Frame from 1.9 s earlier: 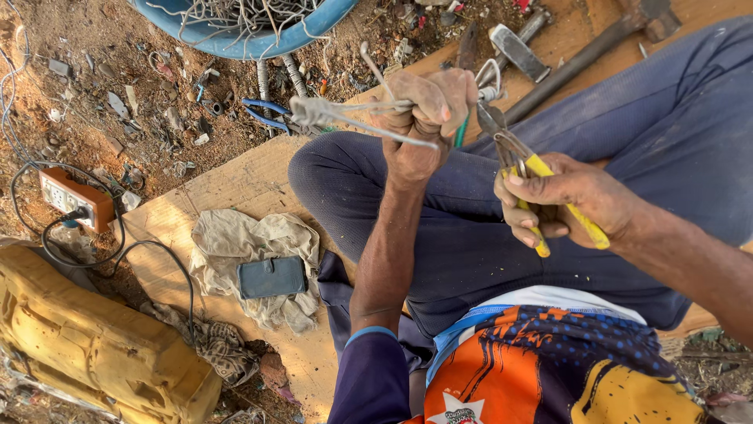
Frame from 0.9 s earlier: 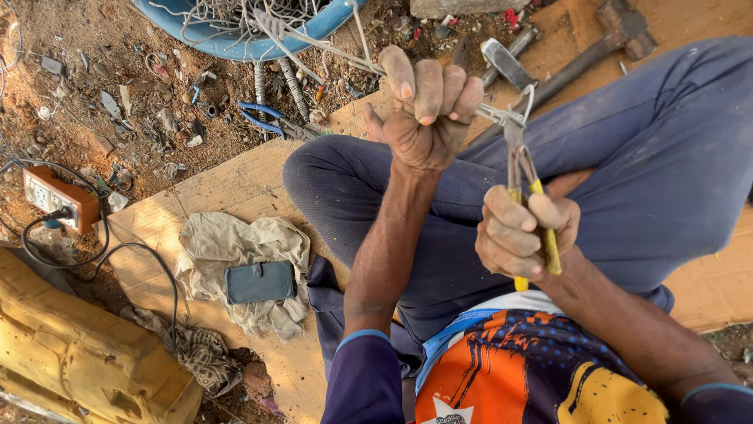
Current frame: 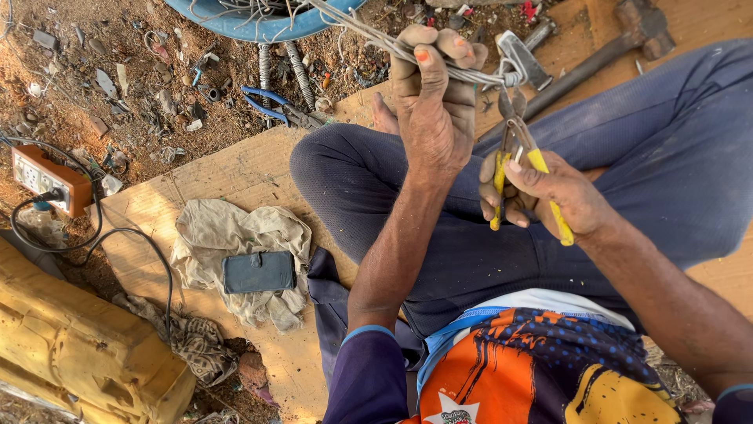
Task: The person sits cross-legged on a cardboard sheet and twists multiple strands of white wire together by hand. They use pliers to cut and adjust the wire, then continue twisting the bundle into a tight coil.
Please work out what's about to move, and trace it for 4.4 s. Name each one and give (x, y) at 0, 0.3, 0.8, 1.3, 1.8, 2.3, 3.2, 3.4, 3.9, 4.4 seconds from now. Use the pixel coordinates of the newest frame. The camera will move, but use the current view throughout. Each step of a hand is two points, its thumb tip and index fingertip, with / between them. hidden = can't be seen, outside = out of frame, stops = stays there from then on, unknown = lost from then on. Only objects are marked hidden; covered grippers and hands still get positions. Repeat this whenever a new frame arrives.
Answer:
white wire bundle with coiled ends: (406, 52) (406, 50) (415, 61) (462, 60) (395, 88) (393, 90) (391, 87) (393, 103) (397, 72) (385, 56)
yellow-handled cutting pliers: (521, 159) (524, 156) (526, 150) (518, 154) (530, 158) (530, 189) (519, 161) (511, 161) (509, 146) (517, 154)
left hand: (426, 62)/(436, 47) (432, 63)/(442, 49) (446, 79)/(464, 66) (487, 74)/(502, 76) (438, 98)/(445, 105) (414, 107)/(423, 119) (439, 90)/(444, 94) (447, 90)/(447, 95) (446, 74)/(457, 75) (390, 59)/(401, 35)
right hand: (516, 162)/(488, 178) (514, 160)/(490, 177) (516, 153)/(496, 176) (493, 154)/(505, 168) (526, 161)/(505, 184) (559, 185)/(526, 212) (512, 147)/(484, 171) (489, 152)/(477, 169) (492, 137)/(479, 161) (507, 148)/(482, 137)

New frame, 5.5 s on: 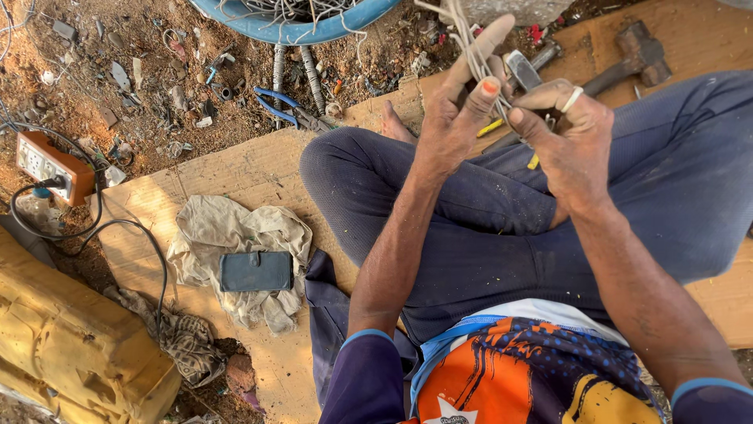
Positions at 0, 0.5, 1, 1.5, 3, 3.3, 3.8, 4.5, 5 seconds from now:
white wire bundle with coiled ends: (480, 68) (497, 69) (502, 67) (522, 65) (576, 60) (560, 56) (544, 66) (575, 37) outside
white wire strand: hidden hidden hidden hidden (555, 107) (529, 115) (583, 136) outside hidden
left hand: (494, 92)/(497, 40) (485, 83)/(499, 66) (495, 83)/(503, 69) (497, 90)/(513, 82) (523, 124)/(527, 118) (497, 131)/(511, 143) (552, 155)/(558, 160) outside outside
right hand: (507, 114)/(515, 112) (530, 103)/(542, 107) (529, 111)/(540, 117) (595, 52)/(580, 20) (583, 80)/(587, 71) (570, 76)/(566, 80) (552, 82)/(560, 85) (590, 86)/(582, 85) (591, 23)/(593, 5)

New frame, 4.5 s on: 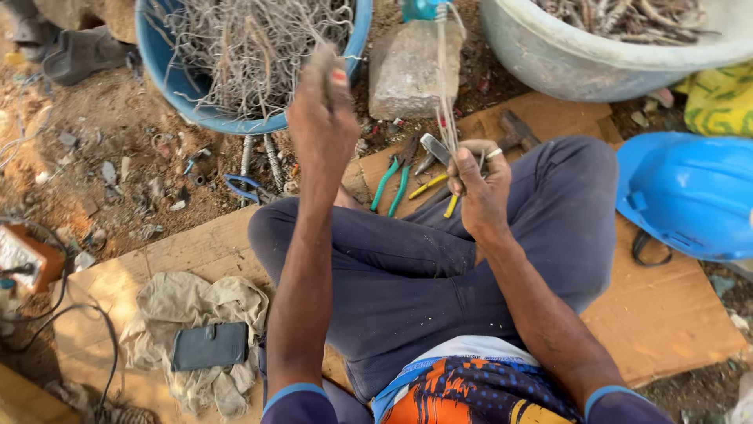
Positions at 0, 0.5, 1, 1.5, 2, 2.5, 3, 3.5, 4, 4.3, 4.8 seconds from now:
white wire bundle with coiled ends: (448, 118) (436, 71) (447, 80) (478, 90) (479, 119) (451, 125) (503, 116) (472, 115) (493, 103) (471, 149) (522, 115)
white wire strand: hidden hidden hidden hidden (424, 130) (430, 124) (435, 153) hidden hidden hidden hidden
left hand: (335, 84)/(328, 58) (436, 94)/(440, 81) (435, 130)/(439, 117) (406, 97)/(418, 104) (421, 111)/(432, 115) (428, 118)/(433, 121) (443, 125)/(449, 126) (301, 9)/(299, 12) (446, 149)/(442, 139) (456, 155)/(453, 145) (458, 141)/(454, 143)
right hand: (464, 149)/(462, 149) (446, 106)/(449, 97) (455, 54)/(446, 48) (526, 54)/(504, 66) (527, 61)/(525, 79) (505, 51)/(483, 74) (544, 78)/(520, 95) (511, 72)/(488, 94) (533, 75)/(506, 84) (512, 111)/(490, 116) (533, 112)/(506, 113)

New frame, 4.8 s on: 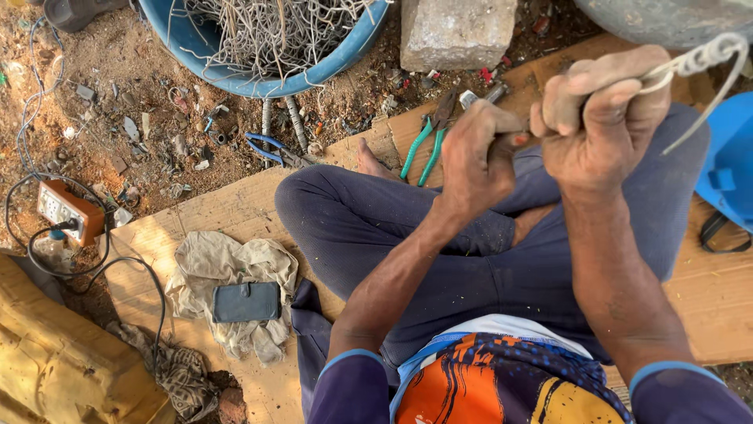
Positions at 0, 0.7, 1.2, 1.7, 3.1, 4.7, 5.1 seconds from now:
white wire bundle with coiled ends: (612, 100) (558, 148) (569, 108) (545, 132) (627, 73) (557, 71) (543, 68)
white wire strand: hidden hidden hidden hidden hidden (510, 191) (486, 145)
left hand: (520, 125)/(515, 129) (509, 125)/(508, 123) (504, 114)/(509, 119) (517, 145)/(517, 150) (535, 239)/(535, 248) (494, 239)/(491, 237) (491, 172)/(486, 169)
right hand: (633, 101)/(591, 97) (557, 155)/(537, 139) (609, 71)/(576, 81) (598, 72)/(571, 88) (719, 15)/(686, 65) outside/(635, 25) (645, 1)/(629, 42)

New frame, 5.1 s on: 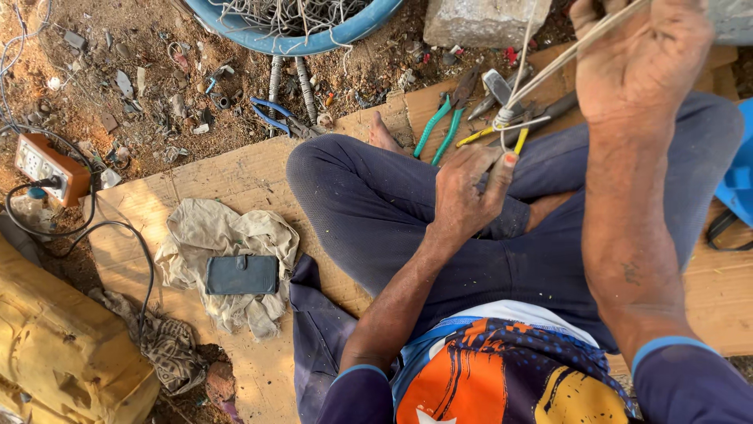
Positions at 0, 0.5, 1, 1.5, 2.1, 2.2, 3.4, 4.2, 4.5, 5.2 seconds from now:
white wire bundle with coiled ends: (571, 53) (552, 90) (573, 106) (574, 59) (567, 70) (570, 68) (549, 100) (556, 110) (561, 100) (563, 102)
white wire strand: (506, 130) (532, 76) hidden hidden hidden hidden hidden hidden hidden hidden
left hand: (508, 157)/(503, 155) (519, 103)/(522, 99) outside (532, 105)/(527, 85) (538, 95)/(531, 91) (537, 95)/(531, 93) outside/(407, 5) (515, 158)/(517, 148) (507, 165)/(508, 159) (518, 161)/(520, 156)
right hand: outside/(665, 29) (625, 11)/(598, 33) (587, 63)/(560, 86) (633, 17)/(579, 13) (590, 48)/(557, 48) (581, 51)/(558, 53) (601, 48)/(584, 67) (601, 51)/(589, 74) (601, 58)/(591, 79) (581, 87)/(569, 99)

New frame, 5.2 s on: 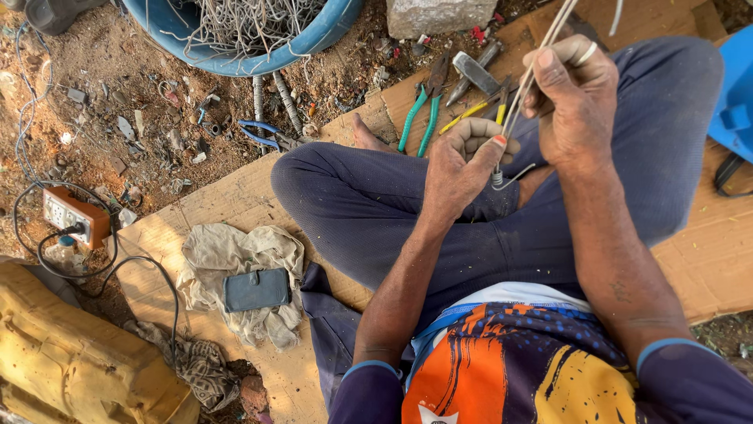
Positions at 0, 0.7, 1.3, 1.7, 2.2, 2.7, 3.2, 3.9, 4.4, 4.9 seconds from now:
white wire bundle with coiled ends: (532, 73) outside hidden hidden hidden hidden hidden hidden hidden hidden
tightly coiled dirty wire piece: hidden hidden hidden hidden hidden hidden hidden hidden outside (501, 201)
left hand: (499, 141)/(501, 135) (682, 181)/(696, 171) outside (705, 103)/(722, 84) outside (497, 110)/(514, 73) (497, 107)/(518, 83) (492, 111)/(508, 91) (475, 116)/(488, 91) (500, 256)/(448, 226)
right hand: (544, 56)/(536, 70) outside unknown

